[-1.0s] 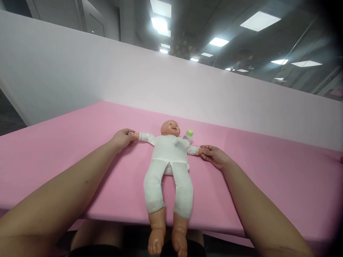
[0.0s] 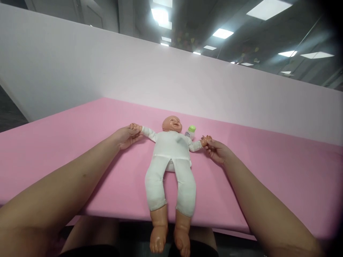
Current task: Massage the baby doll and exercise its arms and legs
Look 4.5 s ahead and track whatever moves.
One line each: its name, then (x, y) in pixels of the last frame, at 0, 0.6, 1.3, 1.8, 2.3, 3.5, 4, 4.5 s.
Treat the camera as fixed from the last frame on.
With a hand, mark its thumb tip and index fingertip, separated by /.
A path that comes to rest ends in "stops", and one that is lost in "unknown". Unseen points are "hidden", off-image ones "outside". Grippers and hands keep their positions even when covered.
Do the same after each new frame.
left hand: (141, 130)/(140, 128) (155, 133)/(153, 130) (157, 137)/(157, 134) (141, 131)/(138, 130) (143, 131)/(139, 130) unknown
right hand: (206, 142)/(204, 140) (195, 140)/(198, 133) (191, 144)/(191, 137) (205, 139)/(207, 139) (201, 140)/(203, 134) (200, 138)/(200, 134) (203, 142)/(206, 139) (200, 140)/(210, 131)

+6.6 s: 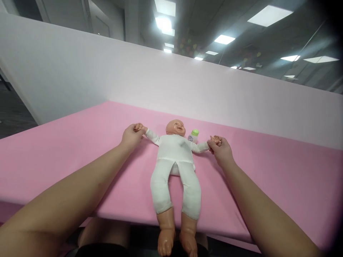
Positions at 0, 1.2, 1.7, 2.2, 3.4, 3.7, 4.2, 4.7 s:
left hand: (144, 131)/(141, 128) (165, 142)/(165, 140) (143, 132)/(140, 131) (142, 134)/(139, 132) (163, 148)/(169, 144) (165, 143)/(166, 139) (142, 133)/(138, 131) (140, 135)/(132, 129)

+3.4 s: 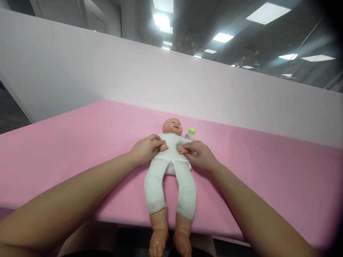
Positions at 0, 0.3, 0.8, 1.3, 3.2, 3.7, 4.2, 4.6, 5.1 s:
left hand: (159, 147)/(166, 143) (161, 143)/(162, 139) (137, 132)/(134, 130) (136, 135)/(128, 128) (138, 133)/(134, 130) (134, 134)/(133, 135) (138, 132)/(135, 129) (154, 137)/(154, 132) (157, 146)/(165, 144)
right hand: (186, 153)/(180, 149) (188, 149)/(185, 143) (206, 142)/(213, 134) (206, 144)/(213, 140) (205, 145)/(207, 146) (204, 145)/(206, 150) (204, 140)/(210, 135) (193, 144)/(194, 137) (184, 153)/(181, 150)

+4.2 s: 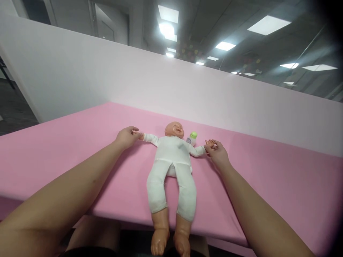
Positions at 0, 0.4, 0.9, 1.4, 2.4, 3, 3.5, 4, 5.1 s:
left hand: (141, 134)/(138, 131) (157, 139)/(157, 134) (160, 148)/(167, 147) (161, 149)/(166, 146) (137, 136)/(136, 133) (139, 138)/(137, 141) (141, 142)/(140, 139) (151, 138)/(152, 130) (162, 145)/(164, 142)
right hand: (206, 144)/(211, 139) (195, 148)/(195, 141) (186, 155)/(182, 153) (186, 153)/(185, 150) (205, 148)/(208, 148) (206, 148)/(209, 154) unknown

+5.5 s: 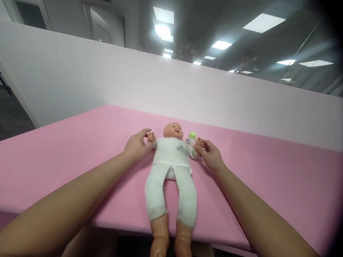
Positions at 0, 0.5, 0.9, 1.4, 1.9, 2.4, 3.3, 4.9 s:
left hand: (153, 138)/(152, 130) (143, 135)/(139, 127) (140, 136)/(139, 130) (137, 139)/(135, 143) (137, 139)/(135, 142) (135, 140)/(132, 139) (145, 140)/(140, 133) (163, 150)/(160, 148)

